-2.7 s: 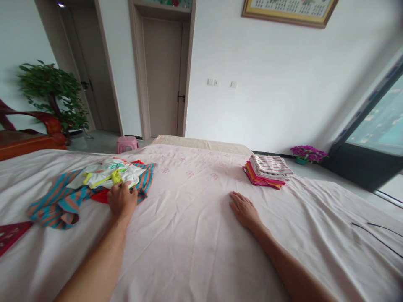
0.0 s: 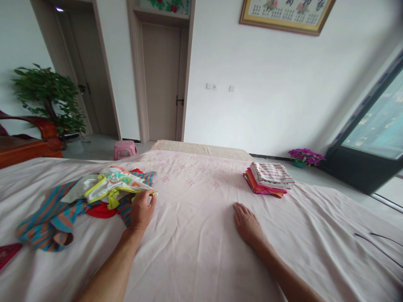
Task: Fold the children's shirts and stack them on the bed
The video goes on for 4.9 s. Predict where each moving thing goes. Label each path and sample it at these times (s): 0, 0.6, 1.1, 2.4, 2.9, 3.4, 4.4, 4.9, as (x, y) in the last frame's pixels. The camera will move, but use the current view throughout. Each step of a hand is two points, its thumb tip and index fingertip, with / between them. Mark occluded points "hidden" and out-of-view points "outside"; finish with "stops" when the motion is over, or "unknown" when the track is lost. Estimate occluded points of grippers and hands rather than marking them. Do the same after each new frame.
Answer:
white Daisy Duck shirt with yellow trim: (117, 185) (172, 204) (181, 207) (205, 217) (199, 219) (197, 199) (199, 206) (194, 206)
left hand: (154, 195)/(155, 193) (224, 215)/(228, 211) (186, 203)/(185, 202) (206, 200)/(207, 204) (184, 194)/(180, 197) (174, 178)/(169, 174) (160, 216)/(164, 209) (171, 189)/(166, 191)
right hand: (237, 214)/(234, 205) (237, 217)/(232, 207) (237, 219)/(229, 208) (251, 194)/(245, 192) (235, 195)/(235, 195) (239, 173)/(239, 172) (261, 222)/(253, 228) (222, 214)/(216, 203)

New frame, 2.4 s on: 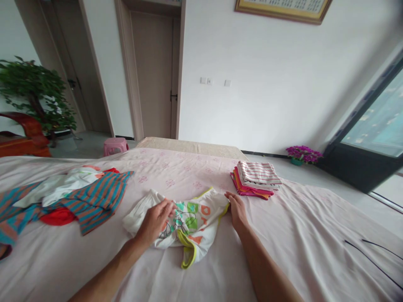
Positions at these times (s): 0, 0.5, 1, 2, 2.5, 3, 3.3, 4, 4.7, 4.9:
white Daisy Duck shirt with yellow trim: (181, 221) (178, 222) (178, 199) (177, 207) (174, 208) stops
left hand: (172, 204)/(176, 209) (155, 197)/(153, 199) (146, 179)/(143, 174) (125, 222)/(132, 214) (144, 191)/(139, 193) (160, 179)/(156, 179) (161, 179)/(161, 177) (154, 176)/(152, 176) (171, 206)/(170, 194) (147, 208)/(145, 196)
right hand: (230, 196)/(225, 194) (215, 197)/(216, 196) (221, 173)/(221, 171) (235, 229)/(226, 236) (195, 219)/(190, 207) stops

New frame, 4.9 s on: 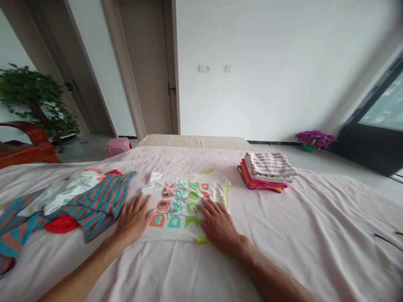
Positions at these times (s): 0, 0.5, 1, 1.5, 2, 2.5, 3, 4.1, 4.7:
left hand: (151, 210)/(149, 196) (133, 214)/(131, 205) (125, 220)/(125, 211) (198, 197)/(198, 185) (159, 182)/(156, 174) (177, 196)/(175, 186) (149, 196)/(145, 187) (151, 212)/(148, 198) (151, 212)/(148, 198)
right hand: (202, 222)/(198, 206) (203, 222)/(199, 208) (203, 221)/(199, 208) (203, 221)/(198, 207) (203, 222)/(198, 208) (203, 222)/(198, 207) (203, 222)/(198, 208) (194, 206)/(193, 193) (215, 181)/(219, 173)

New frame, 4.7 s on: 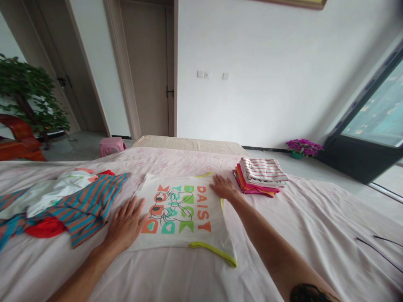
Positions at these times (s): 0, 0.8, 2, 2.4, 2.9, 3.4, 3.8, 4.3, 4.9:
right hand: (211, 184)/(215, 176) (197, 183)/(198, 175) (190, 182)/(190, 181) (191, 176)/(191, 175) (193, 175)/(192, 173) (191, 188)/(195, 177) (204, 204)/(205, 191) (218, 217)/(222, 220) (223, 228)/(216, 215)

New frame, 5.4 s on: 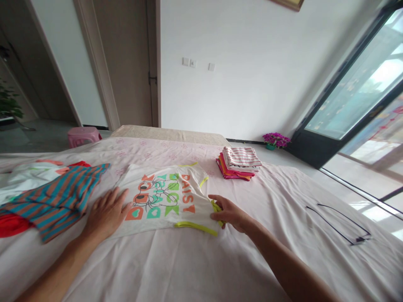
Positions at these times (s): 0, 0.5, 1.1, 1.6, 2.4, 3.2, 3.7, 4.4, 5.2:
left hand: (128, 204)/(125, 191) (128, 204)/(126, 191) (128, 204)/(127, 191) (128, 203)/(126, 191) (132, 162)/(128, 163) (135, 171)/(132, 164) (164, 194)/(158, 183) (119, 205)/(114, 192) (129, 211)/(126, 195)
right hand: (211, 217)/(207, 197) (214, 179)/(212, 178) (204, 166)/(204, 165) (194, 169)/(198, 163) (194, 170)/(198, 163) (194, 170)/(198, 163) (182, 177)/(187, 167) (181, 198)/(185, 185) (183, 209)/(185, 193)

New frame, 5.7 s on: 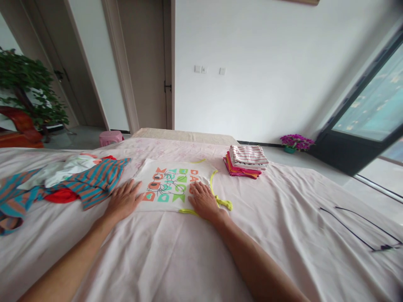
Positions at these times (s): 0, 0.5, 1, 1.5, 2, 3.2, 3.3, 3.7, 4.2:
white Daisy Duck shirt with yellow trim: (168, 185) (168, 186) (168, 187) (167, 186) (168, 186) (166, 184) (166, 184) (169, 175) (172, 177)
left hand: (142, 194)/(140, 183) (142, 194)/(141, 184) (142, 194)/(141, 184) (141, 194)/(140, 184) (141, 194)/(142, 185) (116, 214)/(124, 208) (116, 211)/(123, 208) (128, 180)/(129, 181) (134, 177)/(134, 176)
right hand: (190, 197)/(191, 185) (194, 197)/(190, 189) (224, 207)/(218, 203) (223, 229)/(213, 218) (217, 201)/(210, 201) (205, 199)/(203, 201) (204, 195)/(204, 198) (204, 184)/(203, 187) (204, 184)/(204, 180)

